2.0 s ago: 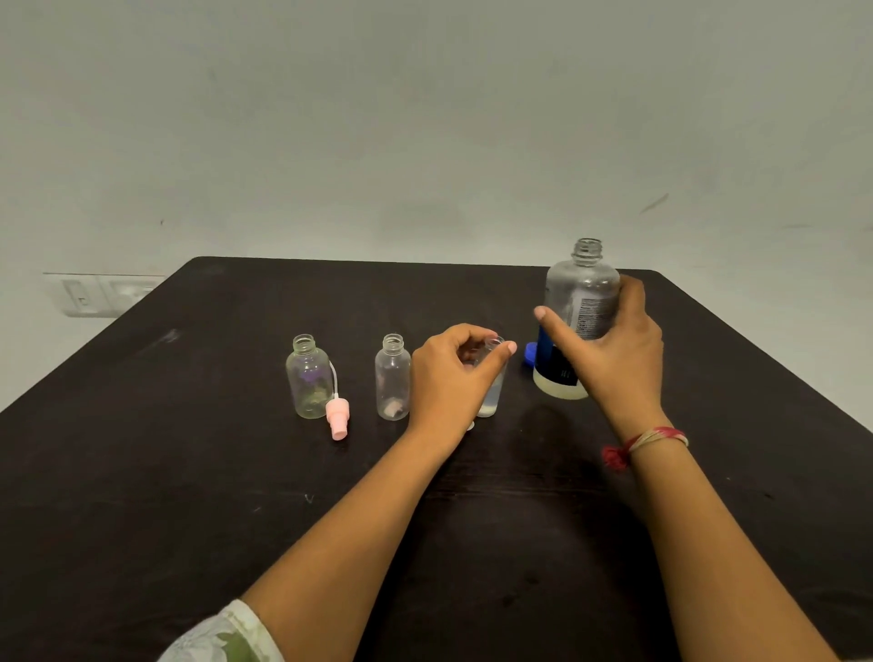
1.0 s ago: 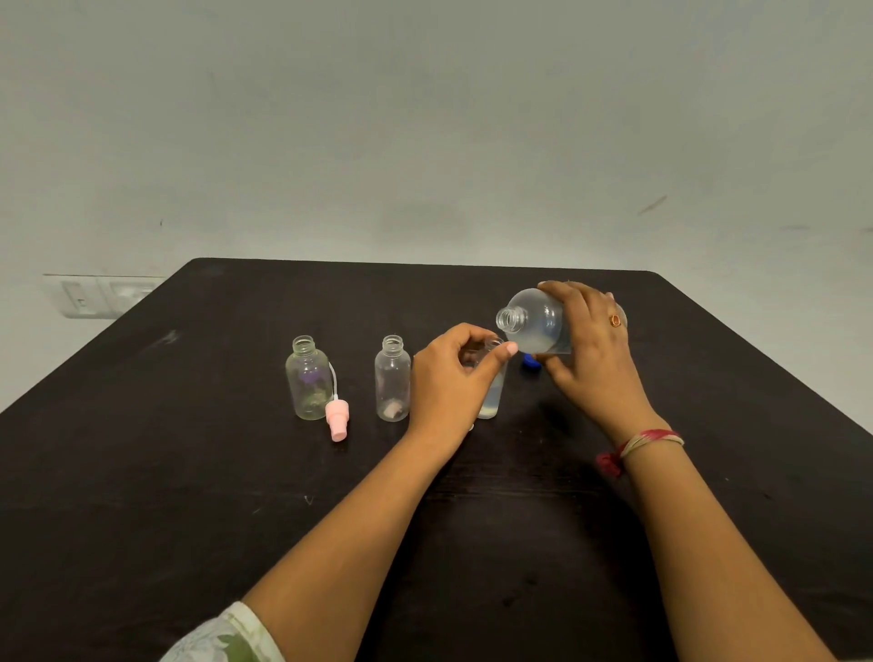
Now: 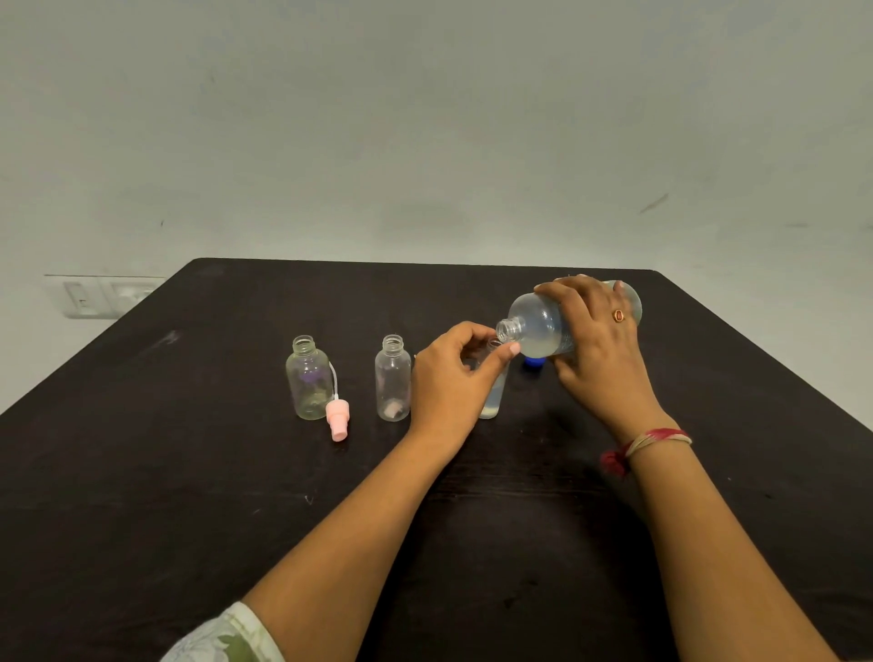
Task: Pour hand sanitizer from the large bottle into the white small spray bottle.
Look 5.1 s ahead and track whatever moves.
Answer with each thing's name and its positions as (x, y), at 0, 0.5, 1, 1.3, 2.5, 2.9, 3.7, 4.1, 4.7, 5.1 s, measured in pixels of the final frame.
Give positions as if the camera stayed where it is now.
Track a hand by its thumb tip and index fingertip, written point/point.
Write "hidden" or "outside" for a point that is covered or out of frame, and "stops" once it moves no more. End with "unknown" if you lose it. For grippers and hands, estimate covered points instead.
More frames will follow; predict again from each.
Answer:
large clear sanitizer bottle with blue label: (570, 318) (572, 315) (573, 315) (572, 315) (572, 316) (572, 317) (561, 318) (599, 319) (603, 332) (604, 332)
left hand: (516, 340)/(500, 338) (516, 340)/(499, 338) (515, 341)/(500, 337) (516, 341)/(499, 337) (515, 342)/(500, 339) (516, 341)/(500, 339) (516, 341)/(501, 339) (532, 360)/(505, 336) (527, 373)/(490, 317) (521, 370)/(478, 311)
right hand: (552, 352)/(541, 290) (556, 350)/(542, 288) (557, 351)/(543, 288) (556, 351)/(542, 288) (556, 352)/(541, 289) (556, 353)/(541, 290) (545, 351)/(550, 284) (561, 311)/(621, 284) (568, 320)/(631, 297) (597, 280)/(621, 264)

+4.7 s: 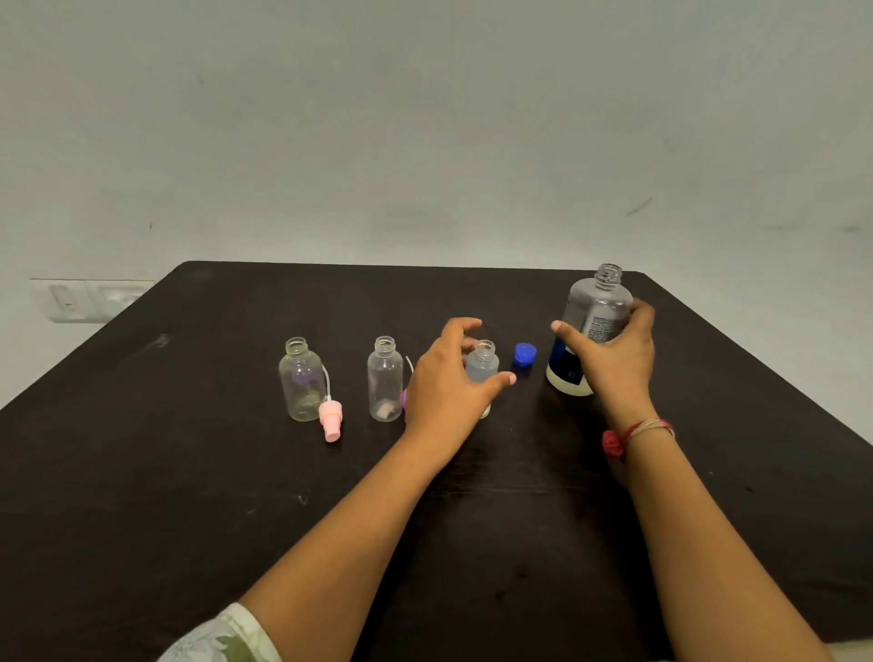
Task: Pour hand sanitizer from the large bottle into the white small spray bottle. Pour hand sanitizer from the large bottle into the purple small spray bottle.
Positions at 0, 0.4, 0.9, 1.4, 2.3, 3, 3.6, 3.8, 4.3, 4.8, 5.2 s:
large clear sanitizer bottle with blue label: (589, 332) (590, 331) (590, 331) (590, 331) (590, 331) (590, 331) (590, 331) (588, 331) (590, 319) (511, 312) (499, 313)
small frosted plastic bottle: (480, 378) (481, 371) (482, 367) (478, 360) (475, 354) (456, 356) stops
small clear plastic bottle: (385, 381) (385, 381) (385, 381) (385, 381) hidden hidden (391, 376) (400, 377) (405, 381) (411, 382) (415, 388)
purple spray nozzle: (405, 400) (405, 400) (405, 400) (405, 400) (405, 400) (405, 400) (405, 400) (422, 406) (437, 404) stops
left hand: (516, 372)/(479, 318) (510, 370)/(468, 312) (495, 355)/(464, 306) (482, 364)/(461, 305) (431, 320)/(403, 276) (425, 347)/(396, 312) (413, 325)/(389, 308) (412, 339)/(396, 312) (413, 356)/(412, 343) (429, 351)/(420, 345) (442, 352)/(430, 357)
right hand: (555, 321)/(616, 298) (582, 282)/(605, 266) (477, 362)/(485, 319) (474, 355)/(487, 339) (471, 367)/(494, 328) (501, 329)/(531, 295) (561, 306)/(647, 283) (554, 319)/(621, 295) (558, 301)/(624, 281) (480, 331)/(535, 274) (472, 340)/(521, 269)

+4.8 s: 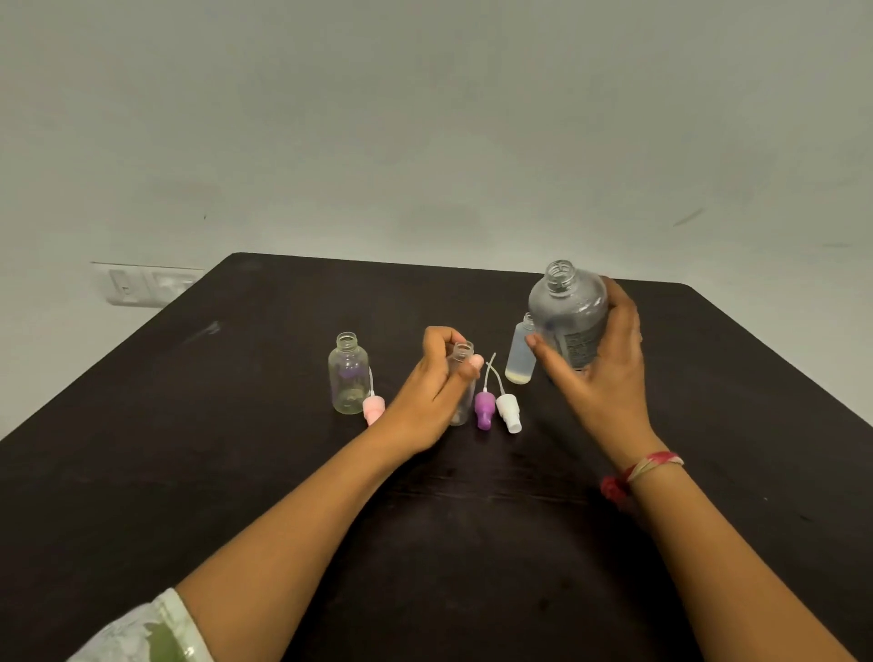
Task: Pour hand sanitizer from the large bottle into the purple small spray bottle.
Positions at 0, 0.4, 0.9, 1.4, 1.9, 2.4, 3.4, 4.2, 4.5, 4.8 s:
large clear sanitizer bottle with blue label: (569, 319) (557, 320) (543, 336) (545, 338) (553, 340) (563, 336) (568, 329) stops
small clear plastic bottle: (460, 384) (463, 390) (463, 390) (467, 396) stops
left hand: (477, 354)/(467, 347) (491, 356)/(478, 360) (493, 361)/(486, 350) (494, 359)/(487, 350) (496, 357)/(489, 340) (495, 357)/(491, 342) (499, 360)/(490, 342) stops
right hand: (531, 337)/(590, 282) (522, 345)/(575, 277) (510, 375)/(542, 289) (519, 375)/(535, 295) (524, 377)/(526, 301) (529, 372)/(526, 298) (539, 364)/(526, 297) (545, 363)/(526, 297) stops

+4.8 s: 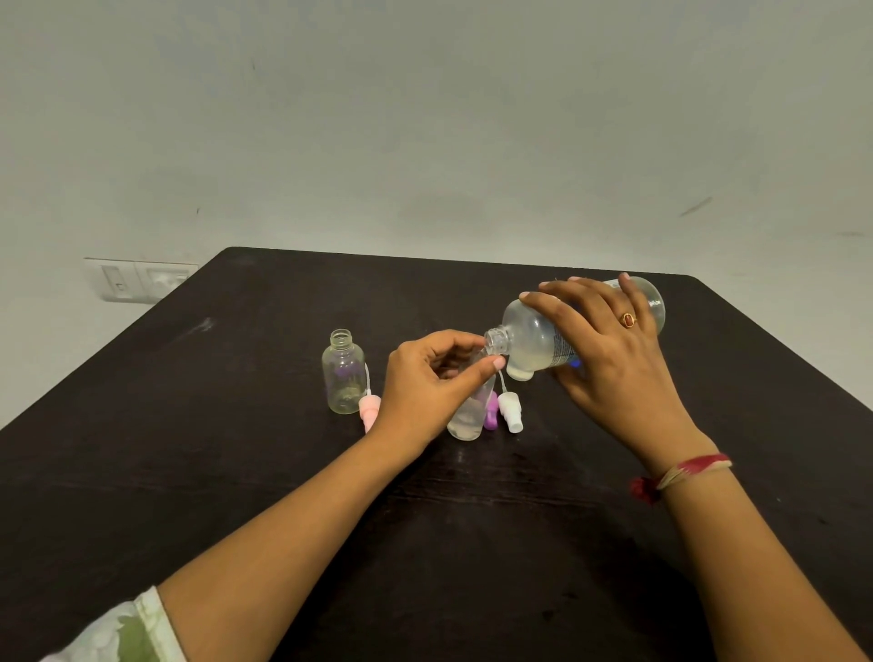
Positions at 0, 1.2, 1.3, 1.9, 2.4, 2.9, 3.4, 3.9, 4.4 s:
large clear sanitizer bottle with blue label: (574, 324) (610, 327) (609, 328) (561, 322) (556, 338) (569, 335) (577, 329) stops
right hand: (551, 359)/(531, 292) (591, 298)/(647, 257) (581, 298)/(643, 256) (518, 364)/(567, 289) (532, 372)/(540, 296) (547, 368)/(541, 294) (547, 357)/(540, 289) (551, 352)/(539, 288) (555, 351)/(538, 289)

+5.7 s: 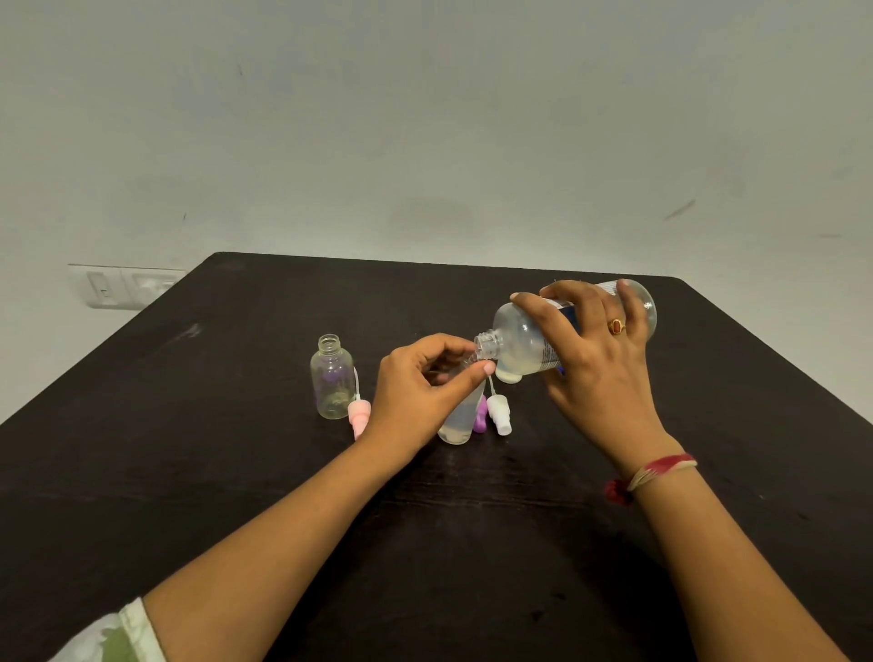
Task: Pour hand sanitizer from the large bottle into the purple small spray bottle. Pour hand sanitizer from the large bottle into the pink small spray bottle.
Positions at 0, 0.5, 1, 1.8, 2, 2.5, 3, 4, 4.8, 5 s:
large clear sanitizer bottle with blue label: (567, 328) (568, 327) (567, 327) (555, 319) (593, 326) (614, 343) stops
small clear plastic bottle: (461, 403) (462, 403) (462, 402) (461, 402) (462, 401) (450, 390) (445, 380) (441, 363) (446, 345) (446, 345)
small yellowish clear bottle: (333, 378) (333, 378) (333, 378) (333, 378) (333, 378) (333, 378) (333, 378) (333, 378) (349, 380) (352, 382)
pink spray nozzle: (359, 415) (359, 415) (359, 415) (359, 415) (359, 415) (359, 415) (359, 415) (359, 415) (367, 420) (385, 420)
left hand: (492, 363)/(485, 347) (493, 363)/(486, 348) (493, 363)/(486, 347) (489, 365)/(482, 348) (488, 363)/(481, 349) (474, 352)/(465, 337) (470, 342)/(435, 296) (309, 268)/(291, 265) (365, 298)/(378, 333) (369, 301)/(382, 335)
right hand: (544, 350)/(524, 292) (547, 350)/(526, 292) (545, 348)/(525, 291) (521, 350)/(562, 284) (548, 315)/(612, 277) (577, 324)/(651, 288) (617, 288)/(711, 269) (420, 369)/(460, 301) (503, 318)/(537, 284) (601, 301)/(634, 278)

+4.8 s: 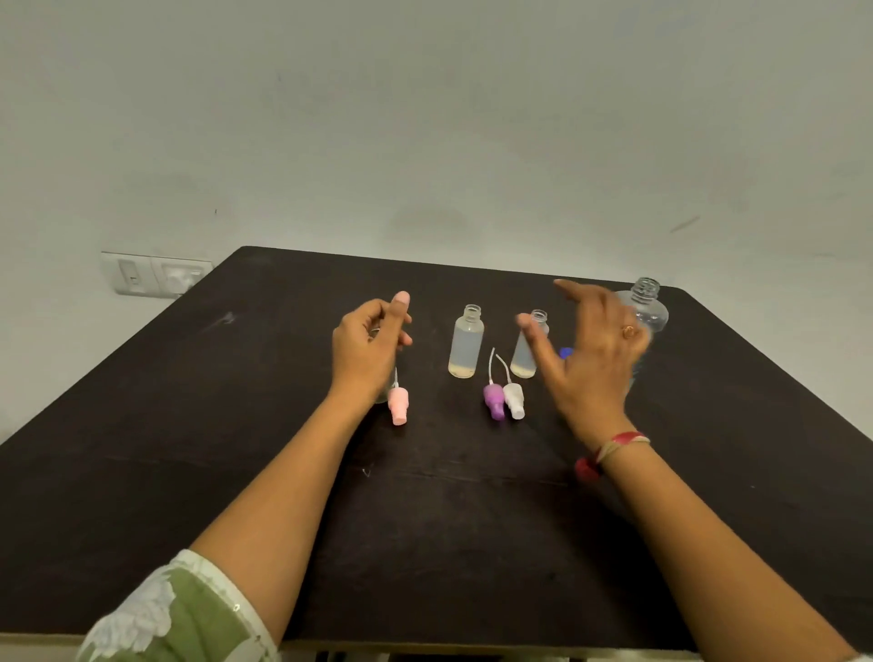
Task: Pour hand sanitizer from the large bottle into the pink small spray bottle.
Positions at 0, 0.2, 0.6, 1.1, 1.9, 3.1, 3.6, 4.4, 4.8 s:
large clear sanitizer bottle with blue label: (630, 334) (630, 334) (630, 334) (630, 334) (629, 346) (605, 329) (552, 337) (557, 341) (562, 337)
small yellowish clear bottle: (382, 366) (385, 368) (396, 364) (468, 405) (473, 396) stops
pink spray nozzle: (398, 403) (415, 403) (451, 404) (451, 404) hidden hidden hidden hidden hidden
left hand: (399, 292)/(408, 325) (403, 295)/(412, 327) (374, 271)/(404, 300) (464, 315)/(486, 335) (511, 374)/(490, 369) (499, 362)/(492, 356) stops
right hand: (526, 315)/(556, 286) (614, 303)/(645, 283) (698, 295)/(742, 297) (654, 302)/(707, 295) (597, 332)/(657, 299) (563, 330)/(627, 272) (519, 368)/(545, 295) (520, 370)/(524, 306) (523, 365)/(524, 303)

